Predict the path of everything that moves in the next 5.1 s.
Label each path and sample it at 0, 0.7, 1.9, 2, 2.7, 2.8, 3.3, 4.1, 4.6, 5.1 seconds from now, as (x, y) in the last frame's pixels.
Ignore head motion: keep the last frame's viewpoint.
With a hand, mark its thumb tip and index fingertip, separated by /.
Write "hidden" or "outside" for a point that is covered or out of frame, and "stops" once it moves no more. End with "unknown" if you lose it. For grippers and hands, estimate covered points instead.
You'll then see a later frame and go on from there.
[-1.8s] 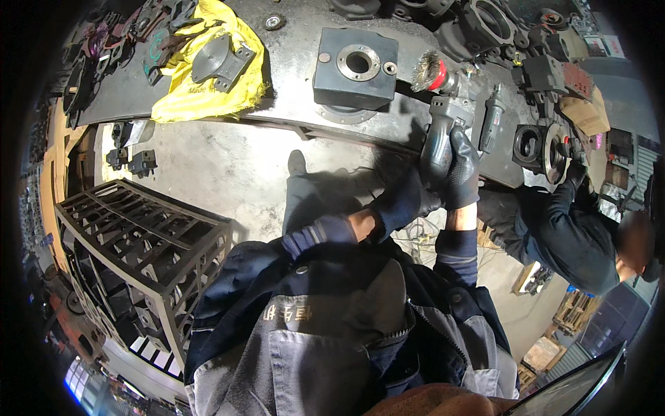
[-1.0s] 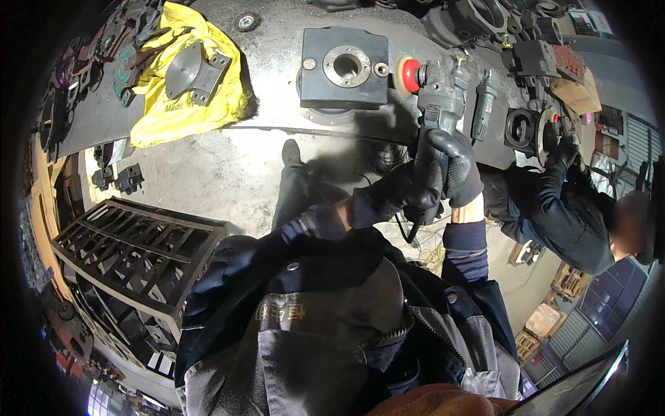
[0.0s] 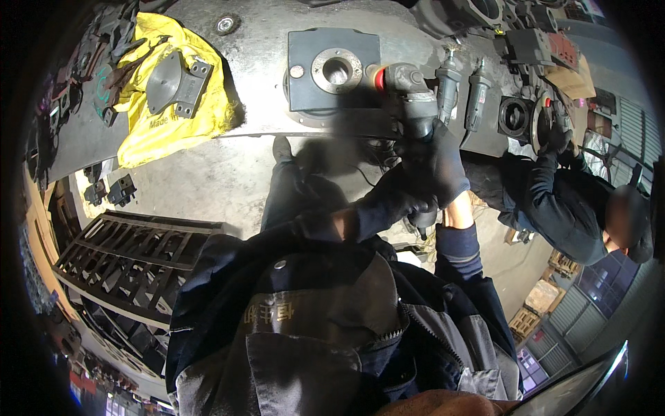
angle grinder with red wire cup brush: (419, 121) (414, 123) (422, 125) (423, 125) (410, 119) (409, 120) (405, 120) (407, 115) (393, 102) (386, 111)
left hand: (434, 206)/(434, 180) (430, 199)/(429, 171) (435, 207)/(435, 178) (436, 207)/(436, 180) (432, 204)/(432, 172) (432, 201)/(430, 170) (431, 199)/(426, 165) (427, 210)/(426, 182) (420, 192)/(417, 165) (416, 193)/(413, 166)
right hand: (399, 146)/(413, 129) (404, 143)/(401, 137) (410, 149)/(415, 134) (411, 149)/(417, 133) (404, 145)/(406, 137) (405, 148)/(405, 134) (391, 147)/(403, 130) (389, 138)/(403, 124) (375, 129)/(389, 112) (372, 137)/(385, 118)

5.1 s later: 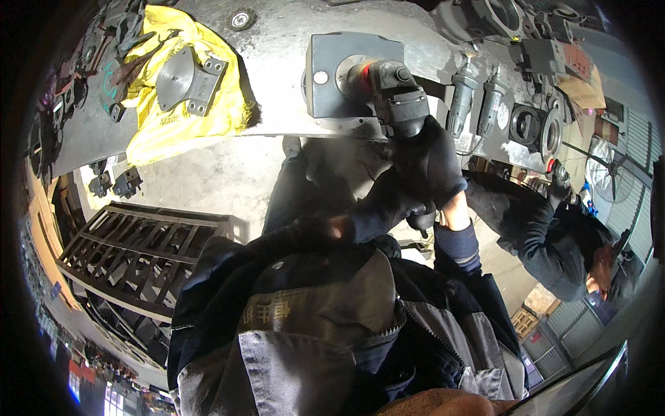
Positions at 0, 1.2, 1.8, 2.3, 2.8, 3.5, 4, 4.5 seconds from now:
angle grinder with red wire cup brush: (405, 120) (404, 101) (397, 106) (400, 111) (402, 110) (394, 107) (382, 106) (380, 109)
left hand: (429, 201)/(428, 175) (431, 184)/(425, 160) (433, 183)/(430, 164) (436, 183)/(435, 159) (436, 179)/(428, 155) (429, 186)/(427, 159) (428, 193)/(426, 167) (418, 195)/(417, 171)
right hand: (391, 146)/(404, 127) (395, 137)/(398, 132) (393, 138)/(396, 122) (386, 141)/(398, 121) (387, 146)/(395, 123) (380, 137)/(390, 116) (371, 142)/(376, 119) (373, 144)/(377, 129)

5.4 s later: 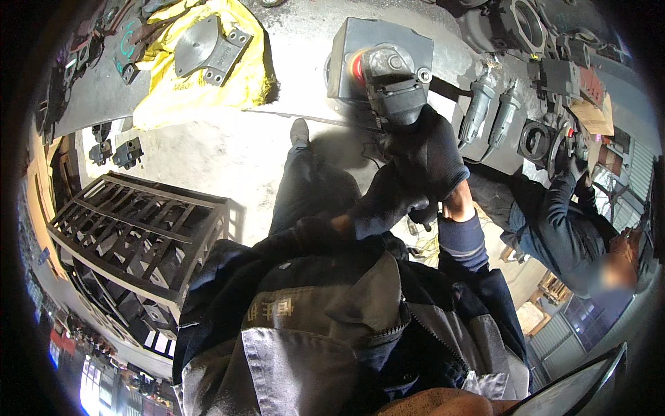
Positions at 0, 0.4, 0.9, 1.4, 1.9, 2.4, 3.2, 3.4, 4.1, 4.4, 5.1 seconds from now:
angle grinder with red wire cup brush: (401, 108) (406, 111) (401, 108) (403, 120) (413, 130) (421, 135) (433, 146) (428, 136) (406, 137) (405, 129) (418, 113)
left hand: (426, 201)/(427, 175) (432, 202)/(434, 177) (424, 201)/(423, 175) (426, 205)/(425, 175) (424, 212)/(425, 186) (432, 217)/(432, 188) (429, 223)/(432, 205) (428, 222)/(429, 204) (404, 217)/(403, 201) (400, 211)/(400, 189) (421, 205)/(422, 185)
right hand: (396, 146)/(396, 133) (389, 146)/(397, 122) (392, 143)/(394, 128) (394, 154)/(398, 138) (402, 166)/(406, 153) (411, 173)/(412, 158) (424, 171)/(433, 154) (417, 165)/(427, 141) (402, 160)/(408, 134) (400, 148)/(411, 128) (405, 138)/(414, 116)

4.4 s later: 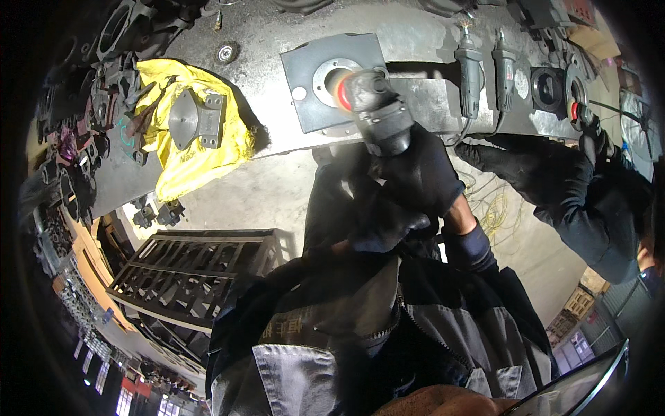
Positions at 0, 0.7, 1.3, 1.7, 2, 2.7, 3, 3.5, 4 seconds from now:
angle grinder with red wire cup brush: (389, 133) (394, 113) (388, 124) (389, 121) (381, 119) (383, 107) (381, 119) (395, 127) (383, 128)
left hand: (414, 214)/(410, 191) (429, 206)/(427, 183) (428, 205)/(428, 189) (436, 187)/(431, 176) (429, 197)/(428, 181) (429, 200)/(428, 182) (428, 202)/(427, 185) (429, 216)/(429, 199) (418, 221)/(411, 185)
right hand: (379, 160)/(387, 134) (385, 146)/(389, 120) (383, 156)/(385, 137) (380, 155)/(384, 131) (378, 147)/(379, 128) (383, 147)/(382, 126) (380, 150)/(384, 129) (391, 163)/(395, 135) (386, 158)/(398, 131)

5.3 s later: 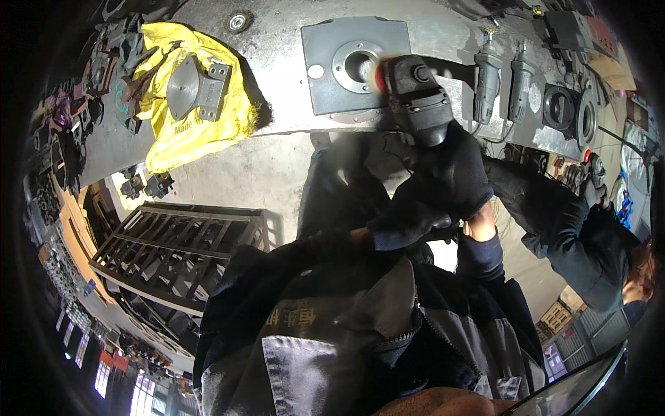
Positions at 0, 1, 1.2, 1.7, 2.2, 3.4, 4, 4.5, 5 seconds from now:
angle grinder with red wire cup brush: (427, 123) (398, 94) (421, 109) (411, 112) (412, 117) (414, 95) (379, 89) (469, 151) (428, 141)
left hand: (447, 217)/(447, 194) (434, 203)/(433, 180) (449, 198)/(446, 176) (427, 192)/(422, 173) (428, 202)/(427, 186) (455, 182)/(455, 165) (422, 166)/(428, 149) (452, 228)/(453, 199) (425, 208)/(417, 178)
right hand: (405, 161)/(419, 127) (390, 137)/(395, 115) (402, 145)/(414, 118) (398, 147)/(409, 120) (401, 151)/(411, 122) (419, 134)/(418, 121) (376, 136)/(379, 123) (430, 181)/(439, 169) (415, 154)/(421, 144)

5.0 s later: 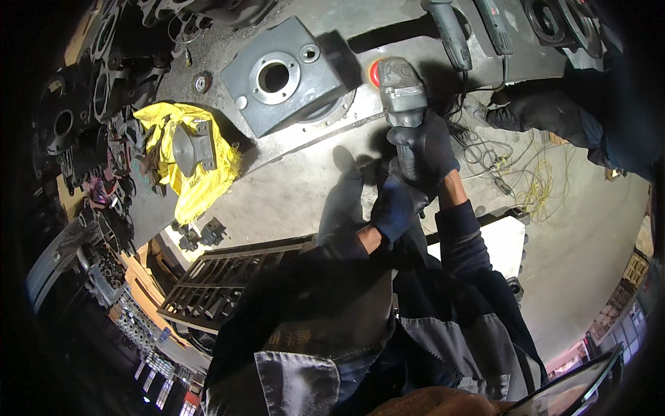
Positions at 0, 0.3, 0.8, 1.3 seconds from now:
angle grinder with red wire cup brush: (405, 114) (393, 101) (383, 86) (383, 93)
left hand: (433, 190)/(414, 159) (432, 153)/(417, 137) (426, 133)/(413, 113) (427, 142)/(413, 124)
right hand: (392, 134)/(399, 120) (383, 114)/(399, 97) (377, 99)/(390, 87) (382, 109)/(391, 94)

